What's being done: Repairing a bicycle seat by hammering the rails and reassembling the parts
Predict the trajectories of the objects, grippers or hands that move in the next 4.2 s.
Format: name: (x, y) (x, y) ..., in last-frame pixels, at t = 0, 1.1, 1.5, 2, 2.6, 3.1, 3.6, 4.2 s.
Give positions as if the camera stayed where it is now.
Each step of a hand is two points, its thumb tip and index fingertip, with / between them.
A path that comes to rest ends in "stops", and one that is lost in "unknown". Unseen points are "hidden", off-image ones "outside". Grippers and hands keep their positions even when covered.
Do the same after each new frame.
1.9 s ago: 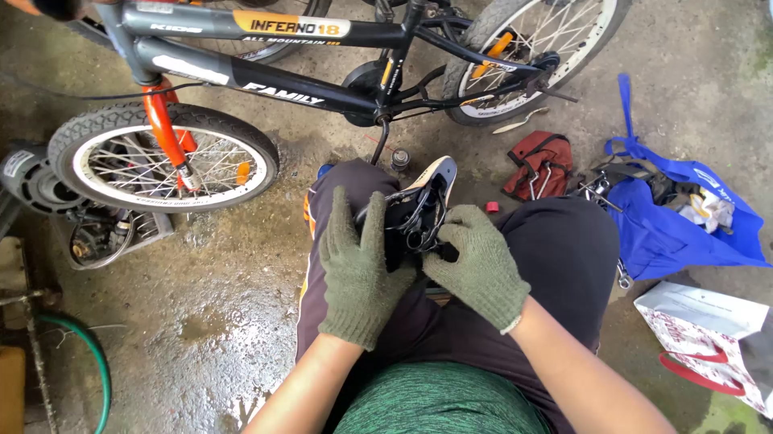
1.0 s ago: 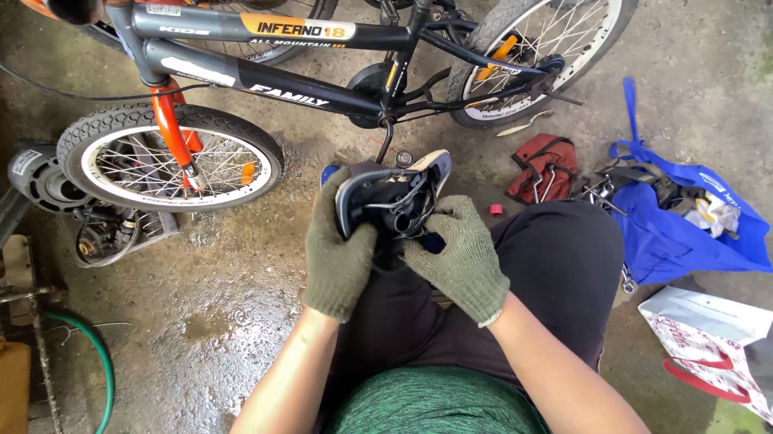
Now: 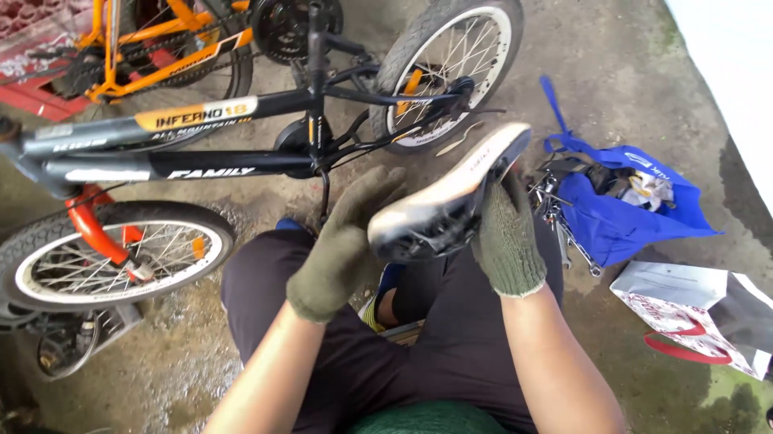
black bicycle saddle with cream trim: (444, 203) (378, 179) (393, 171) (392, 160) (411, 164) (417, 167) (420, 174) (430, 197)
left hand: (400, 224)/(389, 171) (367, 148)/(398, 125) (373, 136)/(402, 113) (382, 131)/(408, 115) (387, 135)/(404, 124) (395, 125)/(426, 110) (389, 137)/(403, 135) (412, 150)/(440, 147)
right hand: (490, 175)/(486, 156) (432, 193)/(435, 155) (433, 174)/(430, 146) (442, 185)/(457, 142) (462, 179)/(457, 152) (457, 181)/(472, 149) (469, 177)/(468, 151) (472, 198)/(468, 193)

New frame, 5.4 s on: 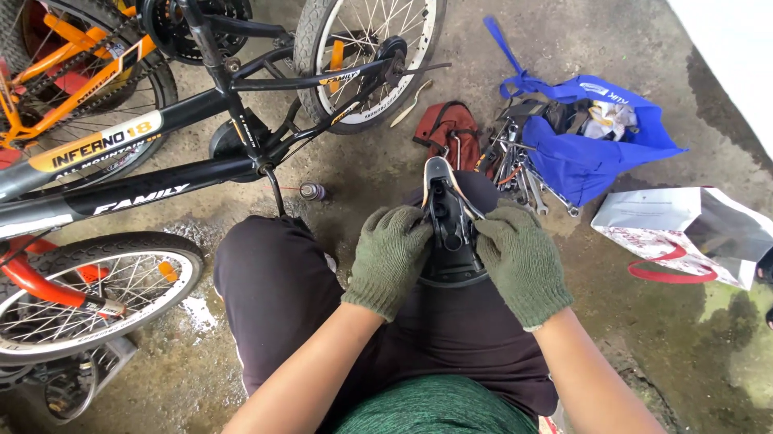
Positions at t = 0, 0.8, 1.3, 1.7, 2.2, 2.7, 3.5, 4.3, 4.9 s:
black bicycle saddle with cream trim: (449, 227) (445, 225) (445, 228) (442, 225) (442, 226) (440, 225) (435, 224) (431, 228) (440, 225)
right hand: (478, 230)/(478, 219) (465, 230)/(476, 221) (475, 245)/(482, 215) (464, 222)/(470, 211) (464, 254)/(465, 226) (466, 231)/(456, 205) (467, 237)/(460, 217) (466, 244)/(461, 213) (473, 243)/(465, 216)

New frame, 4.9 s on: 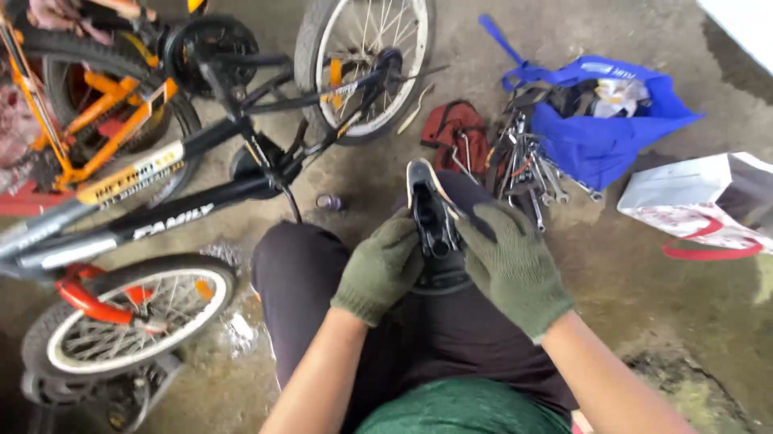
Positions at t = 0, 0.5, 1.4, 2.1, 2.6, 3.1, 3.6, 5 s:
right hand: (471, 244)/(459, 218) (465, 238)/(458, 214) (464, 230)/(455, 216) (467, 235)/(457, 222) (457, 242)/(459, 220) (460, 238)/(459, 236) (468, 232)/(470, 204) (467, 245)/(457, 219)

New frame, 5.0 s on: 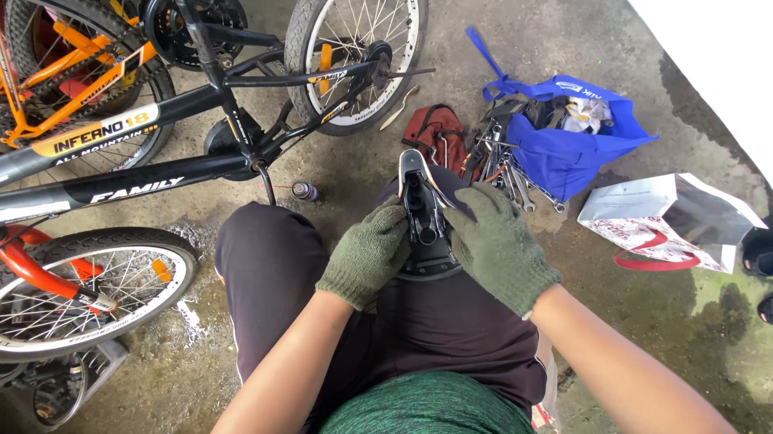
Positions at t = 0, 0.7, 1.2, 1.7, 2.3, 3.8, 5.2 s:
black bicycle saddle with cream trim: (424, 217) (425, 215) (424, 218) (398, 219) (338, 239) (294, 179) (269, 229)
left hand: (410, 240)/(410, 218) (410, 240)/(408, 222) (406, 237)/(406, 224) (374, 195)/(374, 194) (311, 196)/(336, 207) (237, 157)/(251, 152) (208, 209)/(240, 187)
right hand: (455, 233)/(447, 207) (446, 230)/(447, 206) (453, 230)/(449, 207) (444, 227)/(448, 207) (368, 221)/(350, 205) (377, 137)/(372, 134) (286, 219)/(294, 175)

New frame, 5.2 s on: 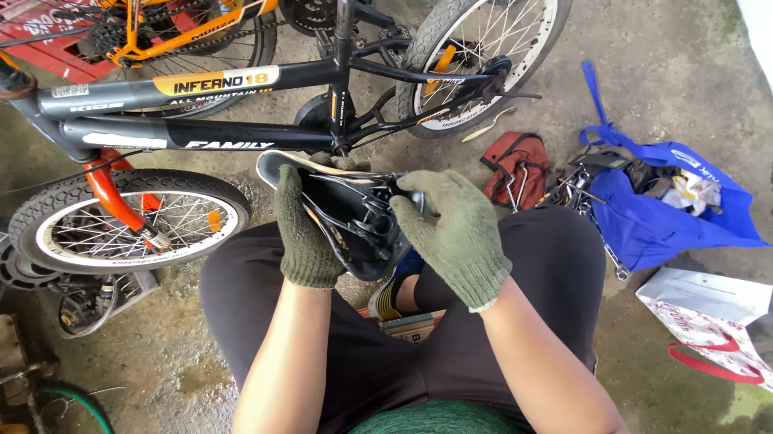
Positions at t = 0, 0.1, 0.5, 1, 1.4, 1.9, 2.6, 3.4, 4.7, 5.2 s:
black bicycle saddle with cream trim: (348, 210) (349, 212) (351, 211) (353, 214) (354, 212) (360, 208) (360, 193) (385, 223) (354, 187) (375, 170)
left hand: (291, 170)/(323, 157) (286, 170)/(319, 158) (310, 166)/(335, 160) (316, 181)/(336, 173) (320, 182)/(322, 169) (325, 168)/(327, 157) (323, 155)/(325, 152) (389, 174)/(381, 171) (356, 164)/(329, 152) (394, 147)/(373, 133)
right hand: (377, 207)/(399, 165) (399, 205)/(403, 187) (400, 199)/(400, 186) (406, 202)/(405, 191) (400, 212)/(404, 197) (399, 221)/(406, 185) (362, 257)/(367, 223) (385, 266)/(375, 243) (387, 231)/(379, 223) (395, 212)/(396, 232)

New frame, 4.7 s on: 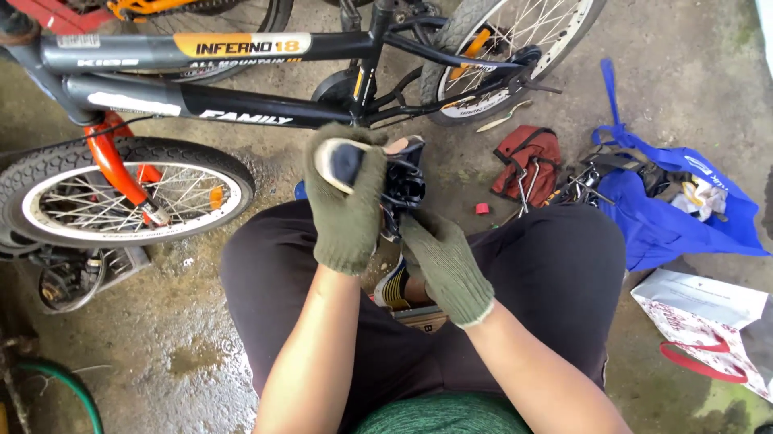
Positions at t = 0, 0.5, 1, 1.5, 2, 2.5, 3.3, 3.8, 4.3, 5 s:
black bicycle saddle with cream trim: (377, 175) (396, 157) (416, 154) (409, 153) (406, 150) (387, 159) (400, 138) (374, 144) (361, 177) (409, 155)
left hand: (388, 149)/(358, 134) (421, 134)/(400, 117) (433, 144)/(417, 133) (430, 142)/(411, 130) (399, 137)/(377, 121) (398, 143)/(377, 130) (402, 131)/(370, 120) (335, 103)/(321, 102) (317, 140)/(319, 134) (379, 115)/(384, 116)
right hand: (406, 223)/(394, 213) (412, 203)/(410, 223) (414, 197)/(414, 192) (413, 197)/(404, 202) (425, 198)/(432, 202) (394, 205)/(403, 216) (385, 227)/(396, 226) (421, 210)/(434, 211) (427, 212)/(435, 220) (568, 132)/(570, 139)

